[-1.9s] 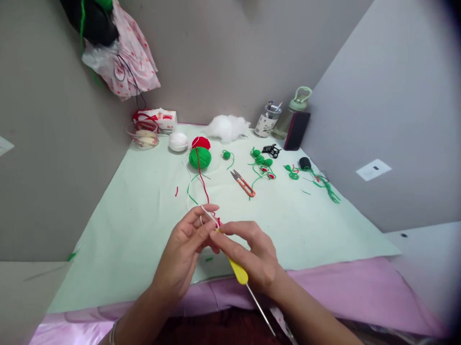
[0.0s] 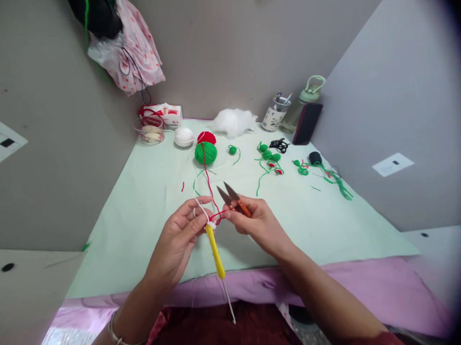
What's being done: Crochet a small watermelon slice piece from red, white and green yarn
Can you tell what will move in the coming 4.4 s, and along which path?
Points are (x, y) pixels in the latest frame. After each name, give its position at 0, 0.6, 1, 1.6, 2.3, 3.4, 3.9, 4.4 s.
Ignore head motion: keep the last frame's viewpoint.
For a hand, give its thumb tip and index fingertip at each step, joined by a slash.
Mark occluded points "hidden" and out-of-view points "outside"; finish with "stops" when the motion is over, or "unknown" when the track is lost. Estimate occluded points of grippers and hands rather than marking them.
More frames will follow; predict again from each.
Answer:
yellow-handled crochet hook: (216, 254) (213, 246) (213, 249) (223, 253) (207, 252) (212, 261) (215, 266) (216, 262)
orange thread snips: (236, 201) (233, 221) (229, 220) (236, 211) (231, 220) (228, 226) (231, 227) (242, 205)
small red and white crochet piece: (213, 219) (205, 214) (207, 214) (214, 220) (205, 214) (213, 223) stops
left hand: (211, 211)/(209, 200) (203, 205)/(202, 196) (205, 206)/(203, 195) (214, 213)/(211, 201) (206, 212)/(202, 200) (211, 213)/(214, 200) stops
right hand: (222, 212)/(229, 217) (238, 222)/(222, 225) (227, 223)/(218, 229) (215, 223)/(219, 226) (235, 216)/(225, 230) (224, 225)/(222, 243) (220, 231)/(218, 238) (238, 206)/(237, 219)

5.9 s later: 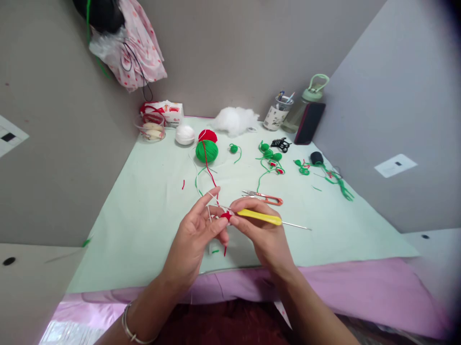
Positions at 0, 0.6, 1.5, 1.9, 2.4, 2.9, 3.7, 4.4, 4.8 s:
yellow-handled crochet hook: (260, 217) (256, 219) (270, 215) (279, 207) (246, 263) (259, 247) (282, 212) (264, 245) (267, 218)
left hand: (229, 215)/(219, 189) (225, 211)/(220, 190) (231, 218)/(219, 186) (228, 216)/(221, 188) (232, 217)/(225, 194) (234, 216)/(227, 193) (229, 216)/(227, 197) stops
right hand: (228, 220)/(234, 212) (230, 217)/(230, 213) (245, 213)/(238, 212) (258, 208)/(246, 215) (235, 233)/(220, 230) (235, 222)/(224, 216) (256, 213)/(243, 215) (237, 224)/(224, 219) (244, 214)/(235, 214)

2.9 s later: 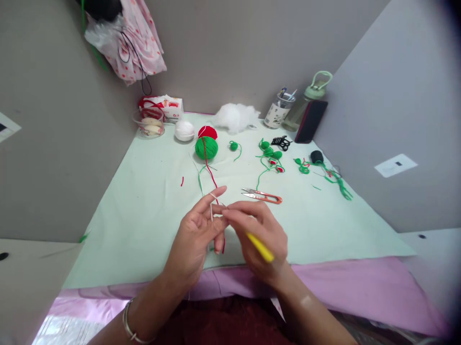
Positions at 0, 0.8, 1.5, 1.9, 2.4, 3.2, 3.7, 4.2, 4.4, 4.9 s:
yellow-handled crochet hook: (259, 245) (283, 210) (263, 244) (266, 216) (266, 202) (285, 220) (291, 230) (251, 263) (287, 223) (280, 222)
right hand: (234, 220)/(223, 214) (256, 211)/(242, 212) (236, 221)/(223, 216) (244, 211)/(235, 212) (253, 202)/(244, 208) (257, 218)/(242, 217) (258, 223)/(243, 221) (236, 231)/(222, 226) (252, 218)/(239, 214) (248, 216)/(238, 210)

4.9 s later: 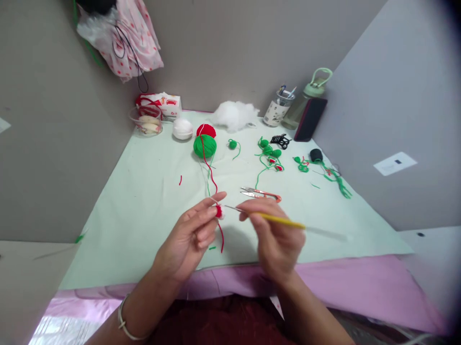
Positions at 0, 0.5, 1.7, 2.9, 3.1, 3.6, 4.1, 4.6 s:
yellow-handled crochet hook: (279, 220) (274, 200) (268, 211) (279, 207) (280, 237) (281, 231) (251, 253) (271, 202)
small red and white crochet piece: (220, 212) (227, 219) (228, 217) (228, 220) (223, 218) (220, 216) (222, 217) (228, 218)
right hand: (247, 214)/(237, 209) (258, 203)/(244, 208) (248, 208)/(236, 209) (259, 209)/(244, 212) (247, 228)/(233, 223) (247, 223)/(235, 218) (239, 222)/(226, 218) (253, 203)/(242, 206)

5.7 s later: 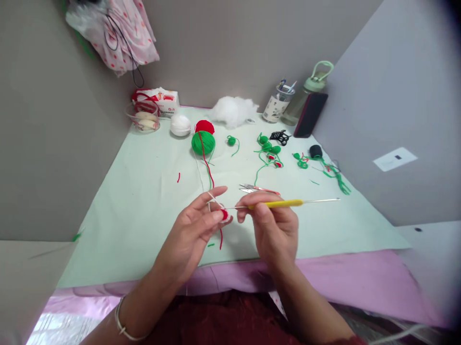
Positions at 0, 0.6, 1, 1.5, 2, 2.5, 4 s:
yellow-handled crochet hook: (277, 204) (273, 203) (269, 205) (266, 207) (280, 222) (268, 212) (238, 255)
right hand: (254, 205)/(243, 205) (251, 204)/(239, 204) (249, 206)/(239, 206) (245, 206)/(234, 208) (249, 218)/(234, 216) (245, 208)/(232, 209) (231, 226)/(215, 222)

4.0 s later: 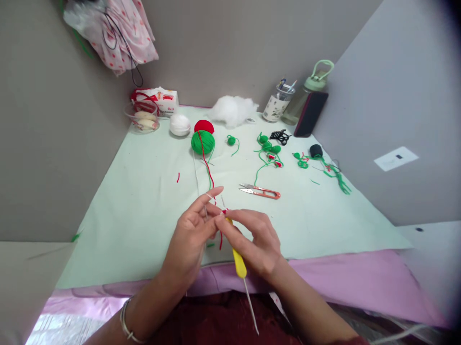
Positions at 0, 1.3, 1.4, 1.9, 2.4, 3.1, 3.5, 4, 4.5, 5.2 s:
yellow-handled crochet hook: (238, 257) (277, 203) (263, 206) (268, 203) (291, 210) (284, 210) (280, 206) (275, 209) (278, 201) (279, 208)
small red and white crochet piece: (225, 214) (221, 213) (230, 218) (229, 217) (225, 216) (228, 220) (229, 223) (236, 224) (231, 222) (228, 218)
left hand: (227, 210)/(221, 189) (223, 208)/(225, 194) (228, 212)/(227, 194) (230, 212)/(230, 196) (227, 210)/(228, 197) (228, 215)/(228, 201) (229, 215)/(224, 187) (236, 217)/(217, 183) (231, 215)/(214, 181) (229, 211)/(222, 187)
right hand: (231, 227)/(215, 223) (255, 205)/(242, 205) (249, 205)/(236, 207) (250, 204)/(238, 205) (268, 207)/(255, 205) (259, 209)/(247, 211) (261, 207)/(248, 210) (255, 209)/(243, 212) (264, 204)/(251, 212) (257, 208)/(244, 209)

